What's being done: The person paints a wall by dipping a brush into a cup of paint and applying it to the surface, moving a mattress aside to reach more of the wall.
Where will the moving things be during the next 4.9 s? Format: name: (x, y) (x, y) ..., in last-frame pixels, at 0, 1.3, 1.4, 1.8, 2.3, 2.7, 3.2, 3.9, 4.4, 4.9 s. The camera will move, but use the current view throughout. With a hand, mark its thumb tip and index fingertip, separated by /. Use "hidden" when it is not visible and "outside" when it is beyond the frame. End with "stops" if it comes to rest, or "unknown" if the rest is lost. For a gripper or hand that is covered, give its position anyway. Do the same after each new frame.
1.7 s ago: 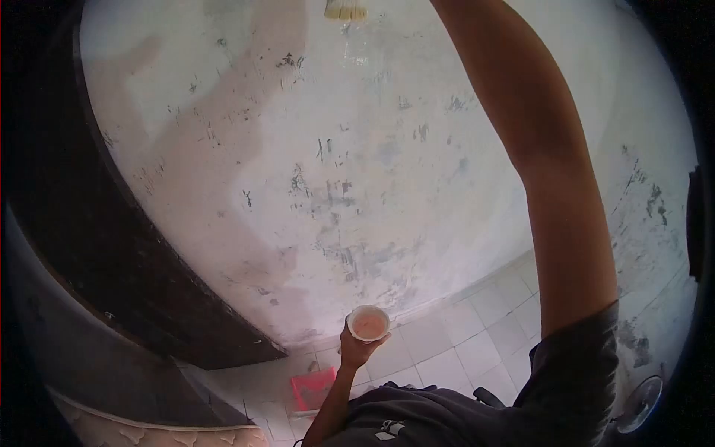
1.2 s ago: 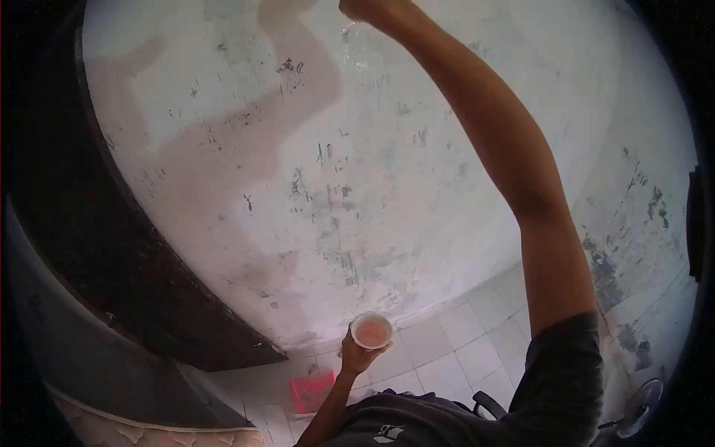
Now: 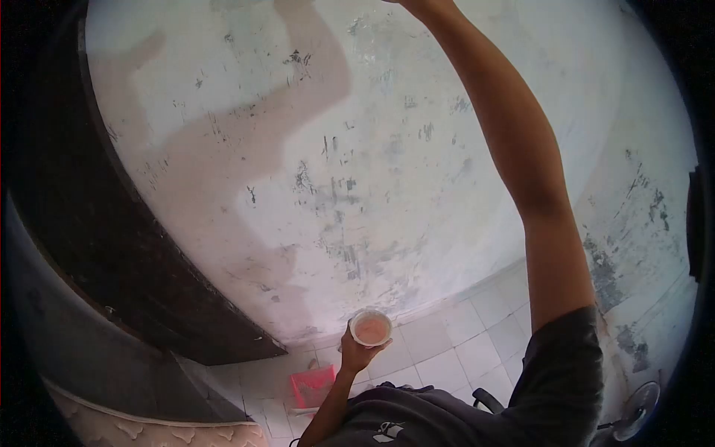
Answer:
white paintbrush with yellow bristles: hidden (374, 236) (374, 256) (370, 285) (344, 164) (298, 41) (305, 89) (317, 124) (313, 70) (309, 85)
white cup of paint: (370, 329) (359, 337) (355, 338) (348, 328) (352, 330) (337, 333) (315, 342) (302, 357) (298, 362) (300, 368)
left hand: (389, 342)/(366, 318) (379, 348)/(356, 328) (374, 348)/(351, 328) (368, 338)/(344, 318) (372, 341)/(347, 320) (358, 343)/(334, 323) (337, 355)/(314, 330) (321, 373)/(301, 345) (316, 380)/(298, 350) unknown
right hand: outside (405, 247)/(407, 256) (407, 270)/(404, 280) (403, 303)/(401, 311) (370, 208)/(374, 199) (307, 84)/(321, 72) (315, 133)/(325, 126) (343, 132)/(349, 128) (338, 58)/(337, 43) unknown

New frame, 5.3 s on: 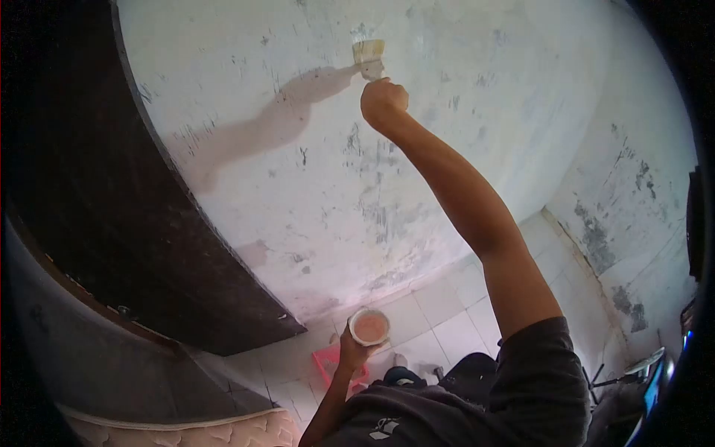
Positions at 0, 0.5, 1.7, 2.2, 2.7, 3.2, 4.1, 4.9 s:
white paintbrush with yellow bristles: (371, 65) (379, 192) (338, 336) (335, 342) (343, 338) (349, 335) (352, 329) (383, 233)
white cup of paint: (370, 327) (366, 333) (334, 337) (336, 344) (337, 341) (343, 333) (347, 334) (359, 286)
left hand: (389, 340)/(367, 315) (386, 345)/(364, 320) (354, 344)/(326, 324) (356, 353)/(331, 329) (359, 352)/(334, 328) (363, 347)/(342, 322) (367, 348)/(346, 322) (383, 296)/(359, 278)
right hand: (375, 100)/(379, 93) (399, 200)/(400, 197) (351, 336)/(367, 339) (352, 338)/(365, 339) (361, 337)/(375, 340) (369, 339)/(380, 342) (377, 332)/(375, 327) (416, 248)/(412, 258)

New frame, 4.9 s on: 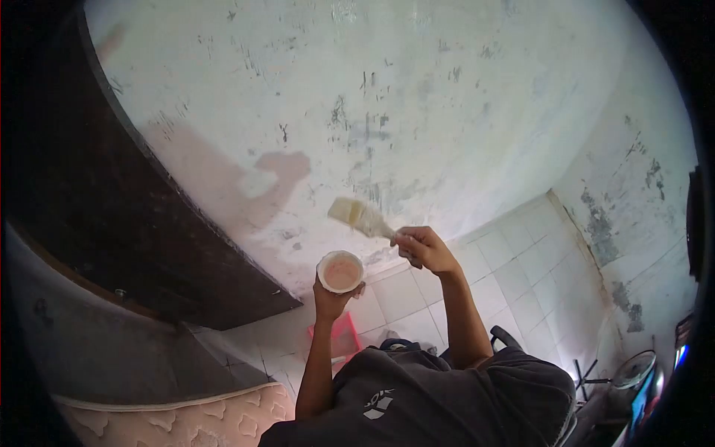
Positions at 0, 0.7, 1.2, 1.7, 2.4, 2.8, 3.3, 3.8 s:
white paintbrush with yellow bristles: (364, 219) (375, 109) (384, 157) (387, 63) (382, 151) (387, 110) (395, 74) (387, 163)
white cup of paint: (340, 273) (351, 256) (348, 261) (351, 266) (348, 273) (350, 274) stops
left hand: (364, 285)/(340, 264) (375, 268)/(352, 248) (371, 272)/(349, 252) (372, 280)/(352, 259) (369, 283)/(349, 265) (372, 284)/(351, 266) stops
right hand: (399, 237)/(395, 248) (385, 131)/(380, 141) (395, 172)/(392, 183) (397, 81)/(391, 92) (392, 169)/(388, 177) (396, 126)/(394, 137) (403, 98)/(396, 109) (396, 171)/(392, 182)

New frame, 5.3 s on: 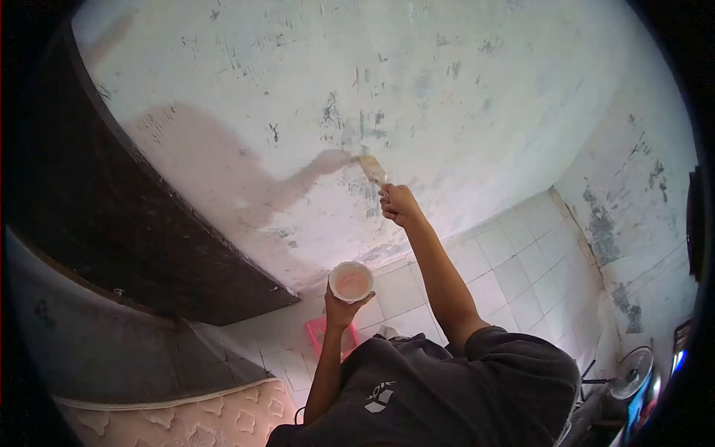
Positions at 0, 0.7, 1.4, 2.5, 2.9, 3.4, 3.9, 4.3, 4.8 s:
white paintbrush with yellow bristles: (374, 172) (403, 28) (398, 141) (394, 101) (398, 191) (440, 147) (423, 156) (399, 172) (401, 75)
white cup of paint: (351, 283) (357, 286) (362, 285) (370, 281) (375, 271) (388, 268) (388, 271) (386, 275) (392, 276)
left hand: (372, 295)/(349, 273) (378, 300)/(356, 277) (384, 298)/(362, 275) (390, 294)/(368, 272) (396, 284)/(373, 263) (409, 278)/(385, 259) (408, 280)/(384, 264) (406, 285)/(383, 266) (411, 287)/(391, 267)
right hand: (382, 181)/(382, 191) (412, 53)/(405, 63) (406, 153)/(402, 162) (403, 125)/(398, 134) (408, 204)/(407, 214) (439, 180)/(439, 184) (432, 189)/(438, 185) (410, 197)/(409, 201) (407, 96)/(404, 111)

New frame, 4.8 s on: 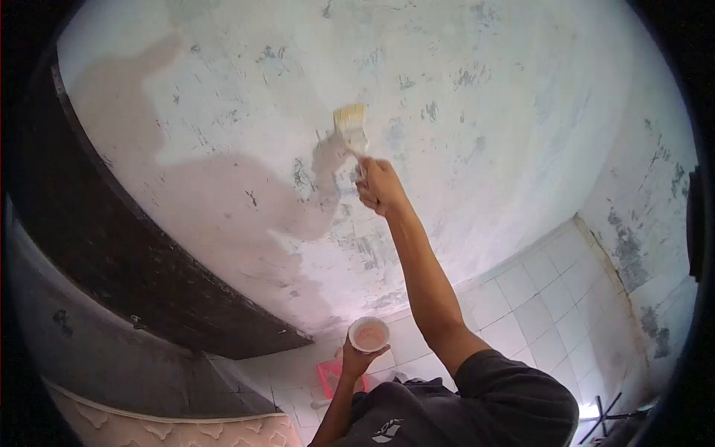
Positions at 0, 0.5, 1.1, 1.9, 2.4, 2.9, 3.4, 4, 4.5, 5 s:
white paintbrush with yellow bristles: (354, 134) (369, 222) (330, 88) (366, 230) (346, 172) (357, 197) (355, 220) (348, 192) (367, 256) (330, 166)
white cup of paint: (369, 335) (369, 336) (367, 336) (364, 337) (363, 338) (356, 339) (360, 336) (353, 337) (363, 340) (356, 344)
left hand: (387, 347)/(368, 326) (389, 348)/(368, 327) (388, 349)/(367, 328) (385, 349)/(361, 328) (383, 350)/(360, 329) (378, 349)/(354, 329) (380, 348)/(357, 327) (374, 347)/(352, 328) (383, 352)/(361, 331) (376, 354)/(353, 334)
right hand: (363, 157)/(360, 173) (376, 232)/(379, 243) (347, 98)/(347, 112) (373, 242)/(376, 252) (354, 187)/(356, 199) (367, 215)/(369, 226) (363, 230)/(367, 240) (360, 209)/(358, 222) (370, 259)/(375, 266) (339, 184)/(342, 201)

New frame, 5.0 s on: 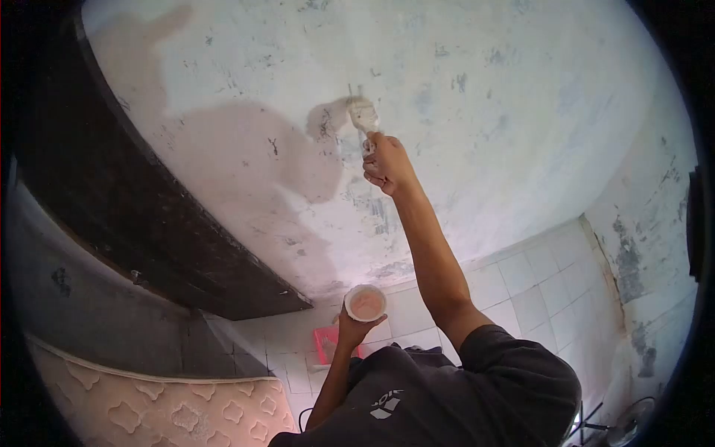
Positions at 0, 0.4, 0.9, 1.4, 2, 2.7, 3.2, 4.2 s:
white paintbrush with yellow bristles: (363, 116) (332, 201) (318, 300) (296, 311) stops
white cup of paint: (365, 304) (333, 291) (308, 300) (294, 313) (301, 315) (295, 307) (298, 304) (302, 307)
left hand: (385, 316)/(363, 293) (354, 302)/(329, 282) (328, 313)/(306, 288) (310, 324)/(287, 299) (315, 326)/(297, 298) (314, 321)/(295, 295) (317, 319)/(302, 295) (319, 319)/(301, 295)
right hand: (370, 135)/(372, 151) (362, 219)/(371, 232) (342, 298)/(354, 304) (309, 308)/(329, 308) (309, 311)/(324, 310) (321, 303)/(334, 308) (315, 309)/(327, 313) (317, 312)/(321, 304)

